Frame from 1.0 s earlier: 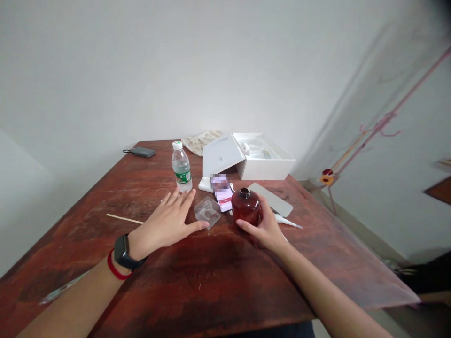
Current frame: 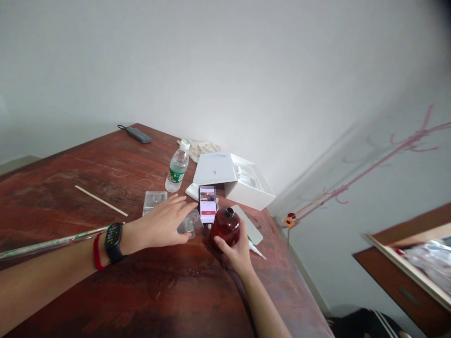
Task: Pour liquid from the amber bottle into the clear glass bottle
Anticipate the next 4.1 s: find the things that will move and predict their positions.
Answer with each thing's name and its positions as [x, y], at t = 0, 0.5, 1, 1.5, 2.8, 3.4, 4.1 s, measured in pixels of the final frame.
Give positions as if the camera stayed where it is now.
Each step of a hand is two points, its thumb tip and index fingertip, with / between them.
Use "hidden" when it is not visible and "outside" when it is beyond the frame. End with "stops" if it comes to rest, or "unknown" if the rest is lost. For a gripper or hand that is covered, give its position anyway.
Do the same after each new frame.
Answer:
amber bottle: [225, 228] [225, 228] [224, 229] [224, 229] [216, 231] [217, 235] [215, 236]
square clear glass bottle: [190, 224] [190, 231] [189, 235] [193, 235] [177, 229] [176, 232] [175, 236]
left hand: [188, 232]/[199, 209] [181, 241]/[198, 217] [179, 250]/[198, 222] [188, 250]/[204, 220] [181, 245]/[184, 213] [178, 242]/[186, 216] [182, 252]/[186, 221]
right hand: [215, 237]/[230, 213] [215, 237]/[230, 214] [213, 238]/[229, 214] [213, 238]/[228, 214] [208, 247]/[220, 218] [211, 252]/[215, 222] [212, 253]/[212, 221]

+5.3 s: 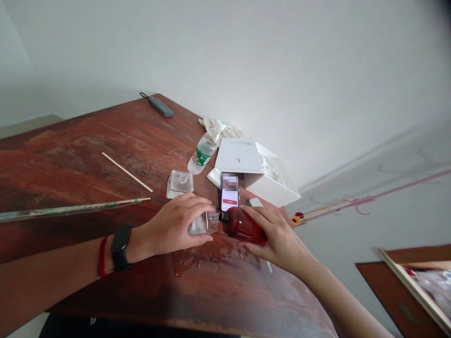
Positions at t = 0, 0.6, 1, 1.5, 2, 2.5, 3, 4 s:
right hand: [242, 240]/[239, 209] [244, 239]/[238, 209] [246, 238]/[240, 208] [247, 236]/[240, 206] [246, 235]/[239, 206] [247, 236]/[239, 206] [247, 234]/[237, 205] [247, 232]/[237, 202]

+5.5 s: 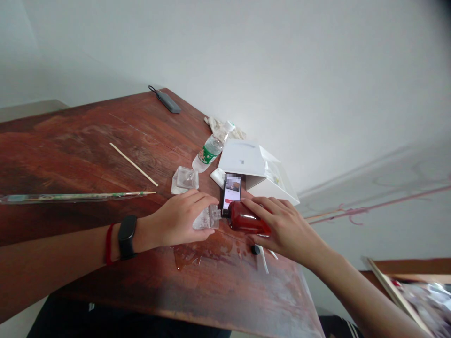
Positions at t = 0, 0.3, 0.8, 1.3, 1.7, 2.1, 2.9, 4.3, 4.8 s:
right hand: [250, 231]/[241, 202] [250, 231]/[241, 203] [249, 230]/[240, 202] [248, 228]/[240, 202] [249, 228]/[240, 201] [250, 227]/[239, 200] [248, 225]/[238, 199] [246, 222]/[237, 198] [246, 222]/[236, 197]

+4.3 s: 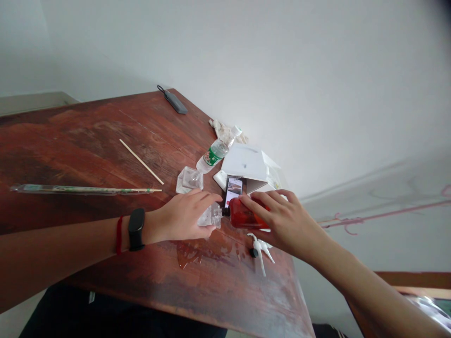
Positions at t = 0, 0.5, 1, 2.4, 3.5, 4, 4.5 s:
amber bottle: [249, 214] [248, 213] [248, 213] [245, 226] [267, 213] [264, 212] [247, 219]
left hand: [212, 227]/[221, 204] [213, 226]/[221, 202] [212, 226]/[221, 202] [212, 224]/[221, 201] [211, 220]/[216, 199] [210, 217]/[217, 198] [209, 216]/[217, 198]
right hand: [248, 224]/[241, 200] [248, 224]/[240, 200] [248, 224]/[241, 200] [238, 231]/[247, 207] [271, 213]/[271, 205] [267, 209]/[267, 203] [243, 224]/[250, 202]

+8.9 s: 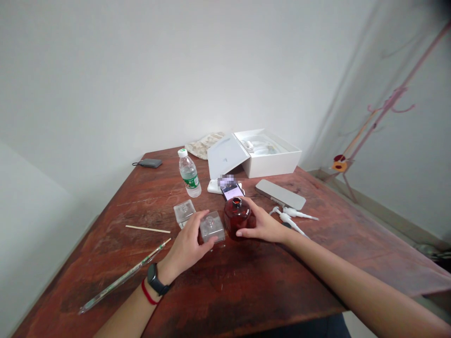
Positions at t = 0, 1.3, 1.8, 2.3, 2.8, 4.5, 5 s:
amber bottle: [239, 219] [239, 219] [239, 219] [240, 218] [238, 218] [248, 230] [237, 220]
left hand: [215, 236]/[209, 213] [215, 237]/[211, 213] [215, 238]/[211, 213] [214, 236]/[210, 213] [213, 236]/[210, 214] [211, 249]/[208, 218] [212, 241]/[207, 213]
right hand: [236, 236]/[232, 200] [236, 238]/[234, 202] [238, 236]/[237, 199] [237, 233]/[237, 200] [238, 236]/[236, 201] [247, 252]/[245, 207] [236, 243]/[236, 200]

